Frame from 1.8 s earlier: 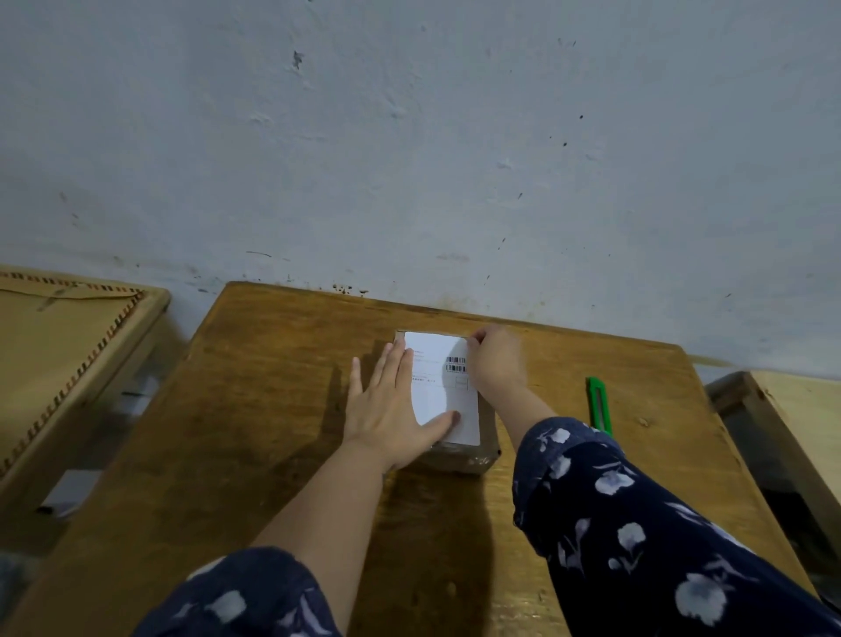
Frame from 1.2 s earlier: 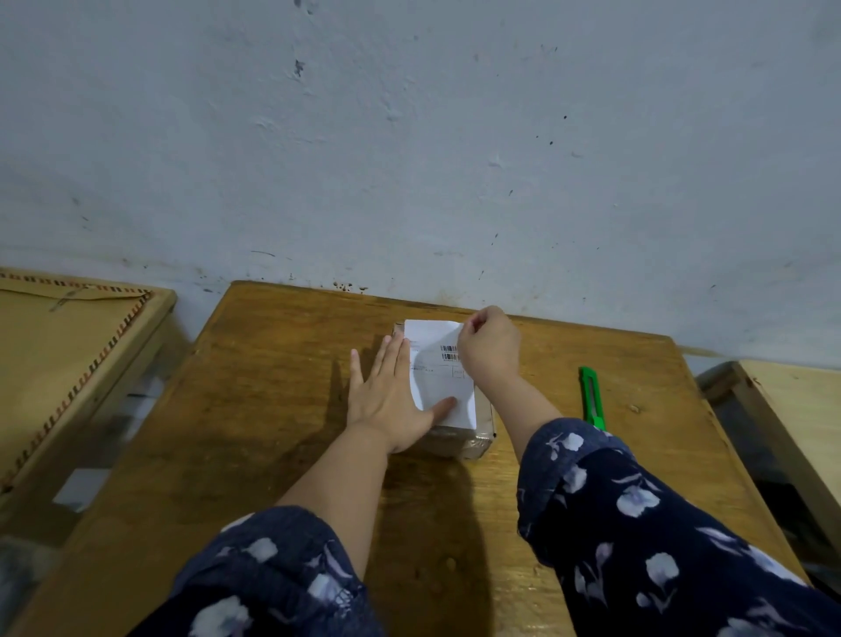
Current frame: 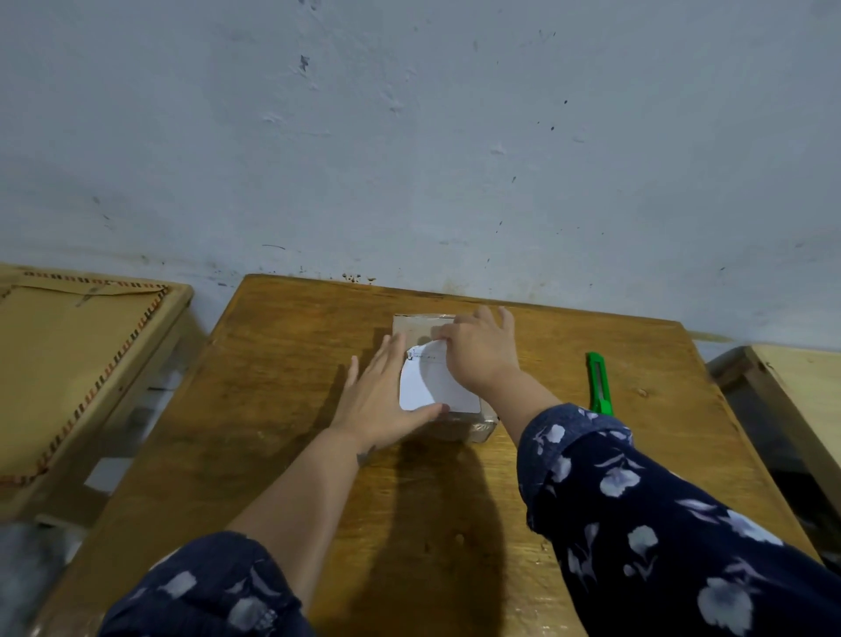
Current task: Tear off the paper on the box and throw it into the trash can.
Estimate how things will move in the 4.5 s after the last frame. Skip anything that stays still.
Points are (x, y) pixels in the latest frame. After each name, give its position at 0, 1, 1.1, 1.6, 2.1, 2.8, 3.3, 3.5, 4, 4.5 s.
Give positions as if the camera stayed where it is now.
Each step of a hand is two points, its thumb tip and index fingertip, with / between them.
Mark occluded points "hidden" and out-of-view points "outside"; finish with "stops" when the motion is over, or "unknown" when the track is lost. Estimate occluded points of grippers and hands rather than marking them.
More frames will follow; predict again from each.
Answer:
white paper shipping label: (434, 377) (441, 384) (436, 385) (456, 379) (524, 376) (743, 510) outside outside outside outside
left hand: (449, 399)/(398, 321) (407, 399)/(397, 355) (398, 397)/(397, 359) (398, 397)/(397, 360) (407, 388)/(411, 351) (732, 504)/(709, 482) outside outside outside outside
right hand: (451, 336)/(430, 330) (457, 337)/(430, 334) (443, 340)/(429, 335) (470, 339)/(466, 343) (543, 339)/(539, 335) (726, 454)/(730, 459) outside outside outside outside

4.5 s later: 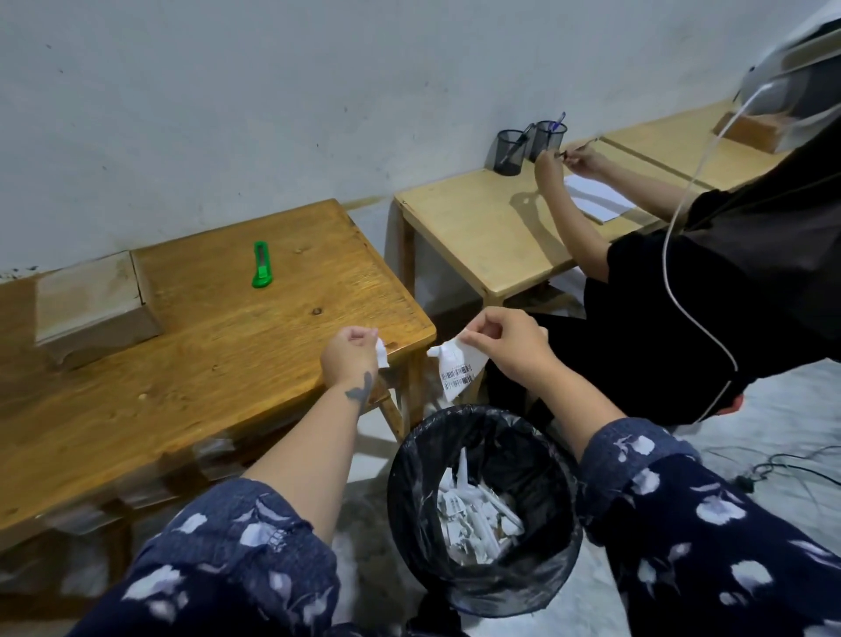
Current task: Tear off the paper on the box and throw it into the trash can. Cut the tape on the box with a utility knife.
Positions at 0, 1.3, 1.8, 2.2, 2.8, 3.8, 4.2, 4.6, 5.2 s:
white paper shipping label: (455, 366) (470, 329) (474, 367) (468, 361) (454, 398) hidden hidden hidden hidden
left hand: (371, 325)/(376, 335) (442, 323)/(439, 324) (484, 328)/(482, 337) (444, 333)/(430, 350) (435, 375)/(431, 381) (420, 364)/(429, 375) (207, 304)/(223, 310) (80, 297)/(72, 290) (94, 287)/(59, 282)
right hand: (456, 329)/(465, 338) (485, 329)/(478, 332) (476, 345)/(488, 351) (500, 339)/(506, 352) (553, 382)/(557, 392) (455, 362)/(452, 365) (277, 305)/(279, 312) (249, 278)/(254, 276) (241, 277)/(256, 272)

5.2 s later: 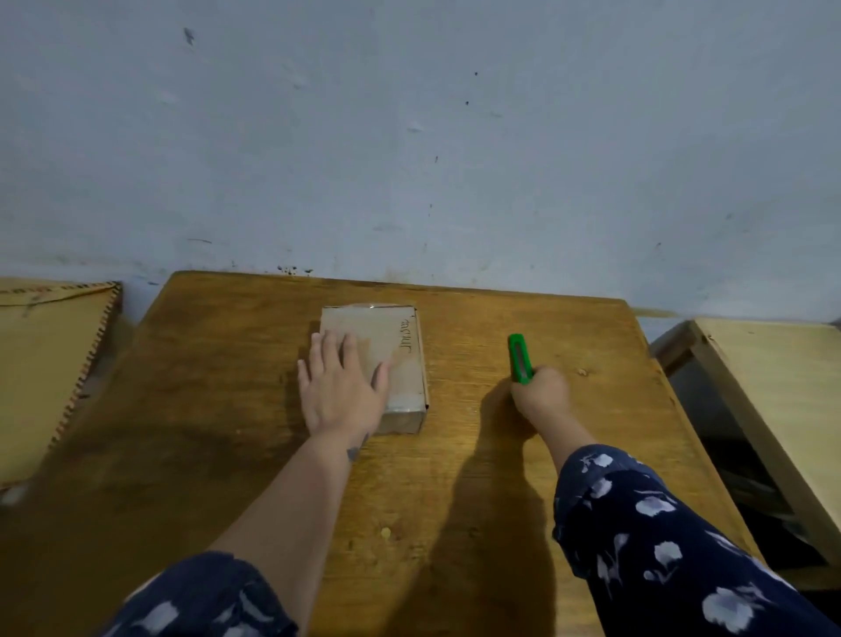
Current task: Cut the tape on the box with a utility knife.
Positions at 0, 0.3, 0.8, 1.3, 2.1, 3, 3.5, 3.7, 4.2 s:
green utility knife: (522, 363) (470, 340) (437, 390) (452, 364) (366, 346) (484, 351) (449, 407) (406, 427) (392, 432)
left hand: (382, 355)/(346, 326) (385, 375)/(350, 341) (387, 417)/(348, 376) (389, 413)/(349, 367) (390, 414)/(346, 366) (391, 408)/(352, 364) (386, 436)/(365, 366) (372, 443)/(357, 370) (372, 442)/(356, 367)
right hand: (515, 385)/(527, 379) (461, 358)/(464, 339) (442, 402)/(438, 376) (457, 377)/(451, 345) (390, 341)/(366, 318) (517, 354)/(489, 331) (472, 405)/(452, 379) (435, 418)/(411, 395) (420, 425)/(394, 395)

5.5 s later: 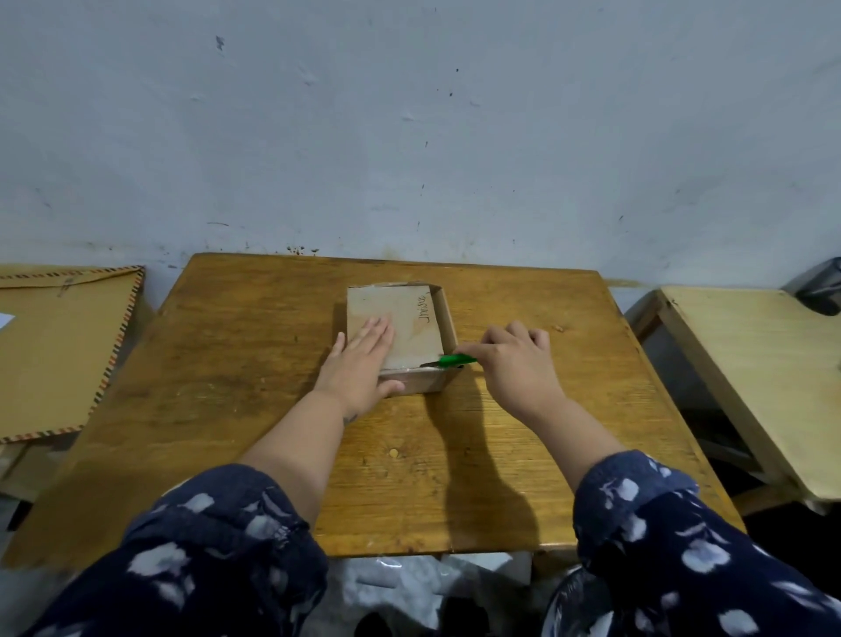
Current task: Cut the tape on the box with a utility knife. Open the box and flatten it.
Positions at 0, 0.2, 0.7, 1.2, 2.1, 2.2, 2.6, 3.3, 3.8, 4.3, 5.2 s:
small brown cardboard box: (397, 336) (397, 336) (397, 336) (397, 336) (371, 340) (373, 339) (378, 340) (393, 326) (399, 368) (431, 432) (417, 397)
green utility knife: (457, 360) (498, 360) (533, 342) (526, 328) (528, 336) stops
left hand: (405, 381)/(392, 317) (406, 380)/(391, 317) (417, 345)/(398, 308) (416, 344)/(398, 308) (382, 355)/(370, 317) (377, 354)/(365, 315) (373, 354)/(362, 315) (363, 329)/(357, 291) (362, 360)/(335, 330) (389, 437)/(354, 377) (353, 427)/(328, 373)
right hand: (488, 349)/(454, 338) (524, 352)/(492, 339) (540, 350)/(535, 322) (531, 339)/(538, 337) (421, 351)/(428, 317) (439, 342)/(441, 311) (461, 337)/(463, 318) (468, 310)/(460, 306) (497, 394)/(492, 379) (488, 438)/(483, 401) (464, 327)/(463, 283)

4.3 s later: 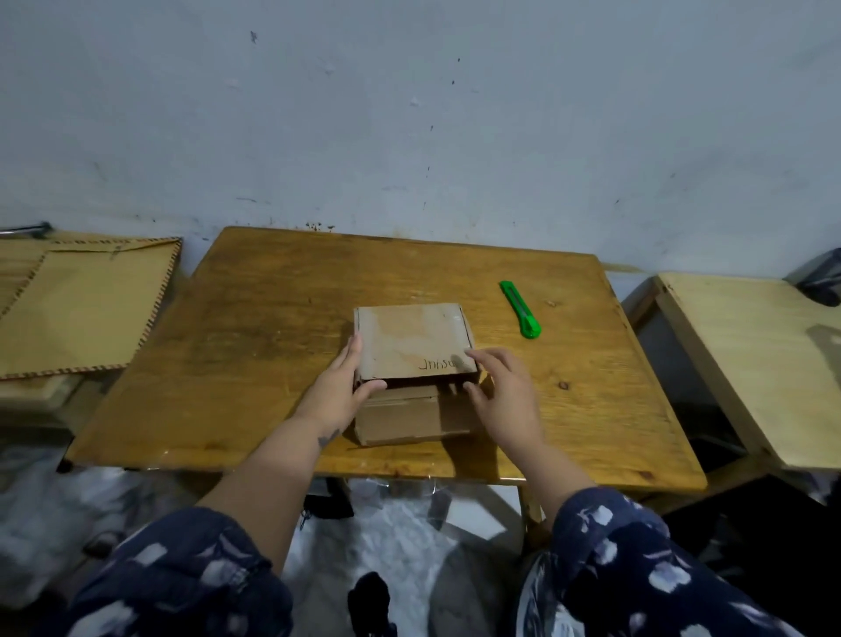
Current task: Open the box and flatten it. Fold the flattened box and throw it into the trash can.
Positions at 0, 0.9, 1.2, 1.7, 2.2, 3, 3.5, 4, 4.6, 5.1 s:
small brown cardboard box: (415, 365) (411, 348) (408, 332) (408, 339) (411, 339) (409, 341) (406, 340) (401, 340) (406, 346) (398, 330)
left hand: (383, 379)/(357, 328) (353, 370)/(334, 323) (339, 363)/(323, 325) (338, 361)/(322, 326) (358, 366)/(321, 332) (349, 358)/(315, 336) (285, 351)/(272, 324) (307, 332)/(285, 323) (391, 361)/(359, 317) (385, 346)/(341, 303)
right hand: (470, 382)/(467, 351) (457, 291)/(458, 253) (469, 252)/(469, 230) (450, 279)/(457, 242) (392, 372)/(401, 339) (395, 377)/(402, 343) (389, 374)/(397, 341) (381, 373)/(389, 341) (467, 277)/(483, 262) (467, 262)/(478, 248)

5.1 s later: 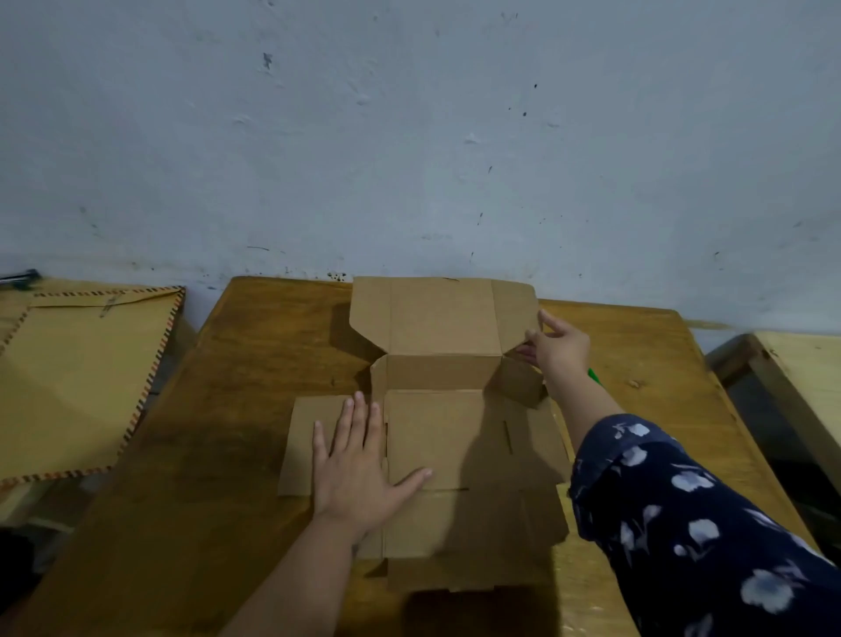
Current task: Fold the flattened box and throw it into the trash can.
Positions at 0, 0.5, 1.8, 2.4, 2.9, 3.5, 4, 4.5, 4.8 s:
small brown cardboard box: (445, 431) (447, 426) (436, 413) (434, 436) (432, 453) (441, 453) (436, 448) (436, 441) (437, 438)
left hand: (431, 463)/(372, 393) (426, 453)/(354, 395) (395, 321)/(379, 272) (389, 358)/(397, 336) (384, 442)/(394, 425) (393, 464)/(398, 430) (398, 459)/(393, 427) (441, 442)/(420, 390) (443, 445)/(419, 396)
right hand: (531, 336)/(542, 315) (542, 354)/(556, 330) (537, 382)/(549, 365) (521, 354)/(514, 349) (520, 454)/(511, 441) (528, 521)/(512, 499) (517, 492)/(522, 447) (509, 477)/(519, 432) (534, 432)/(550, 394)

